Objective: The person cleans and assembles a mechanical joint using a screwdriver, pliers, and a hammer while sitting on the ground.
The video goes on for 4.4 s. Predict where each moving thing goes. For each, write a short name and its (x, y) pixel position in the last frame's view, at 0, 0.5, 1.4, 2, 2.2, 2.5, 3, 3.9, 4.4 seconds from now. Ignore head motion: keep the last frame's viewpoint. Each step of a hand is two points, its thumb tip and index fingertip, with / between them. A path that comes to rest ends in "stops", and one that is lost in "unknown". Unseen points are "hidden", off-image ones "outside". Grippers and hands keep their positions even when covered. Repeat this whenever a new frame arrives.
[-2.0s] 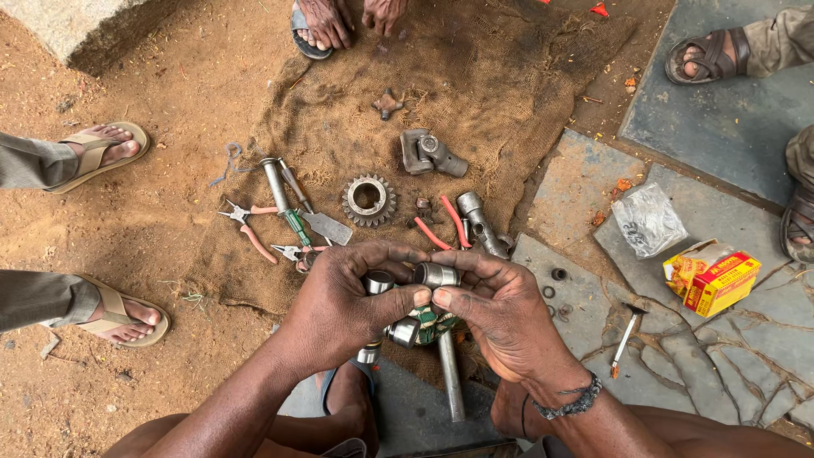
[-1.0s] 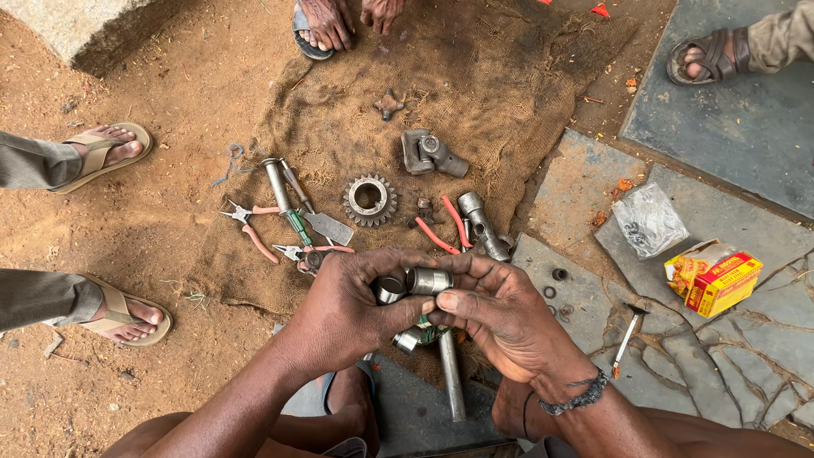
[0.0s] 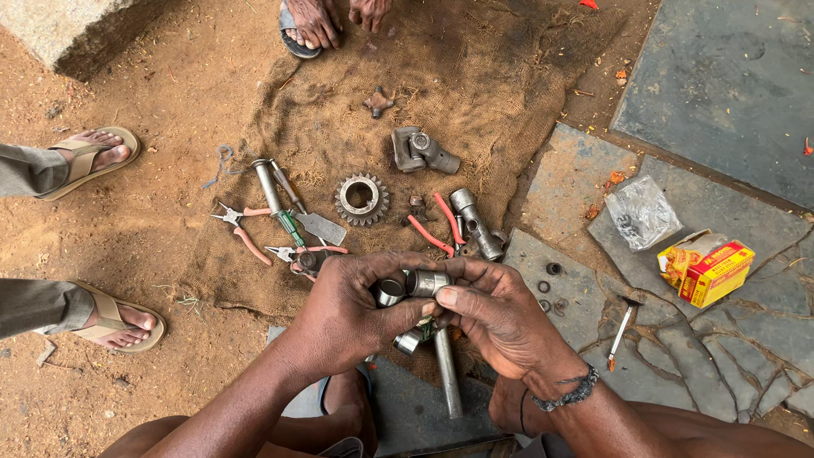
shiny universal joint cross: (390, 319) (416, 318) (373, 305) (404, 265) (424, 265) (446, 290) (441, 305) (399, 294) (355, 258)
steel bearing cap: (430, 282) (470, 282) (588, 269) (557, 273) stops
steel bearing cap: (408, 341) (509, 300) (455, 187) (352, 180) (350, 271) (391, 310) (403, 346) (566, 253) (532, 271)
left hand: (430, 311)/(434, 271) (442, 315)/(456, 278) (404, 278)/(395, 266) (388, 231)/(402, 228) (400, 236)/(414, 226) (452, 290)/(436, 237) (452, 308)/(415, 240) (409, 301)/(396, 254) (355, 244)/(349, 222)
right hand: (448, 292)/(432, 274) (456, 297)/(439, 278) (579, 298)/(594, 290) (577, 284)/(599, 261) (529, 273)/(525, 241) (490, 282)/(480, 249) (467, 329)/(467, 284) (560, 274)/(562, 248) (532, 294)/(538, 281)

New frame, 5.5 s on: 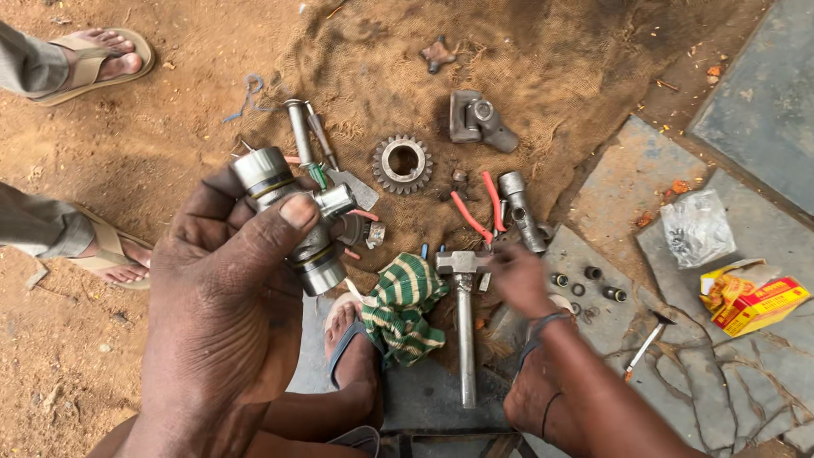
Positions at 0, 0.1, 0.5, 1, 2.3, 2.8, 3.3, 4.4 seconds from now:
shiny universal joint cross: (291, 221) (292, 230) (310, 259) (322, 196) (306, 181) (348, 148) (352, 147) (356, 143)
rusty universal joint cross: (438, 55) (438, 55) (438, 55) (438, 55) (385, 67) (377, 109) (358, 121) (368, 135)
left hand: (296, 211)/(284, 174) (296, 209)/(283, 170) (388, 217)/(364, 173) (335, 187)/(313, 152) (317, 188)/(303, 174) (355, 156)/(340, 131) (361, 154)/(349, 125) (363, 139)/(357, 131)
right hand: (489, 258)/(494, 244) (534, 246)/(537, 241) (676, 247)/(678, 243) (634, 269)/(634, 264) (403, 103)/(401, 85) (381, 137)/(382, 124) (370, 149)/(364, 122) (375, 153)/(365, 128)

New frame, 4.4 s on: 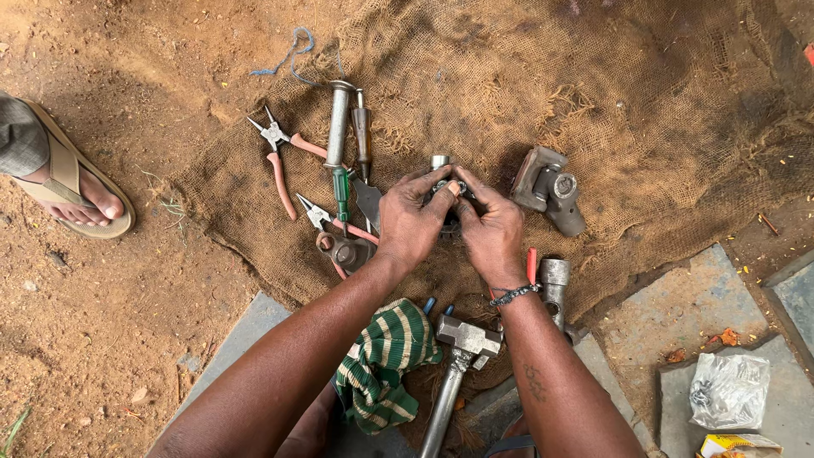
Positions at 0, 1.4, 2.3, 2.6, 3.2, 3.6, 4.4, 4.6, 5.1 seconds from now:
shiny universal joint cross: (441, 186) (440, 182) (519, 254) (603, 313) outside (788, 430) (781, 406) stops
rusty universal joint cross: (463, 191) (480, 203) (553, 243) stops
green striped cloth: (384, 363) (384, 363) (384, 363) (384, 363) (384, 363) (384, 363) (450, 394) outside hidden
left hand: (453, 189)/(448, 169) (457, 194)/(448, 173) (521, 268)/(526, 250) (585, 277)/(592, 286) (605, 422)/(616, 373) (439, 348)/(446, 309) (433, 374)/(415, 362) outside unknown
right hand: (456, 202)/(458, 169) (467, 207)/(462, 171) (526, 285)/(540, 253) (572, 353)/(641, 285) outside (747, 428)/(812, 434) outside outside unknown

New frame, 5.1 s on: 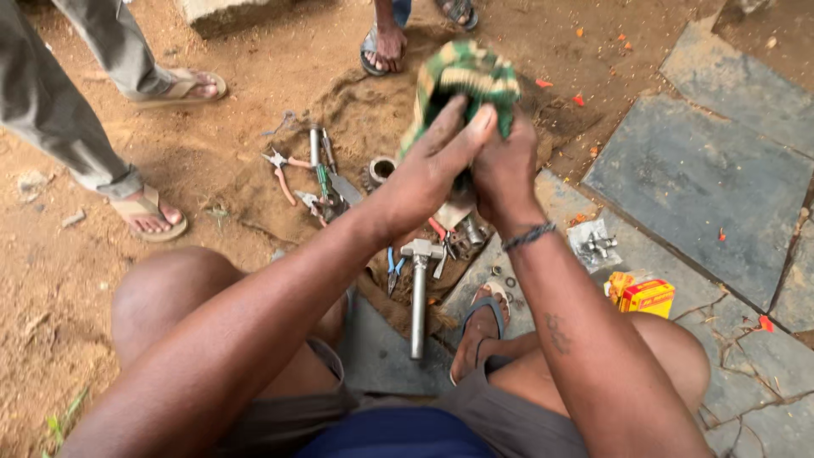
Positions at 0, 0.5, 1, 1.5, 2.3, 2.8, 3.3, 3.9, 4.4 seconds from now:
green striped cloth: (463, 95) (473, 153) (458, 133) (470, 208) (427, 205) stops
rusty flange yoke: (468, 235) (471, 238) (474, 240) (477, 242) (473, 184) (472, 153) (478, 147) (488, 150) (456, 137)
left hand: (480, 125)/(455, 102) (489, 144)/(487, 137) (474, 119)/(472, 122) (467, 249)/(461, 242) (455, 143)/(480, 171) (459, 114)/(493, 139) (462, 85)/(525, 107) (454, 77)/(499, 96) (436, 104)/(476, 115)
right hand: (474, 110)/(472, 99) (474, 181)/(466, 175) (518, 207)/(517, 207) (467, 258)/(468, 253) (502, 189)/(501, 178) (479, 183)/(483, 161) (475, 195)/(492, 166) (525, 146)/(519, 132) (493, 136)/(491, 119)

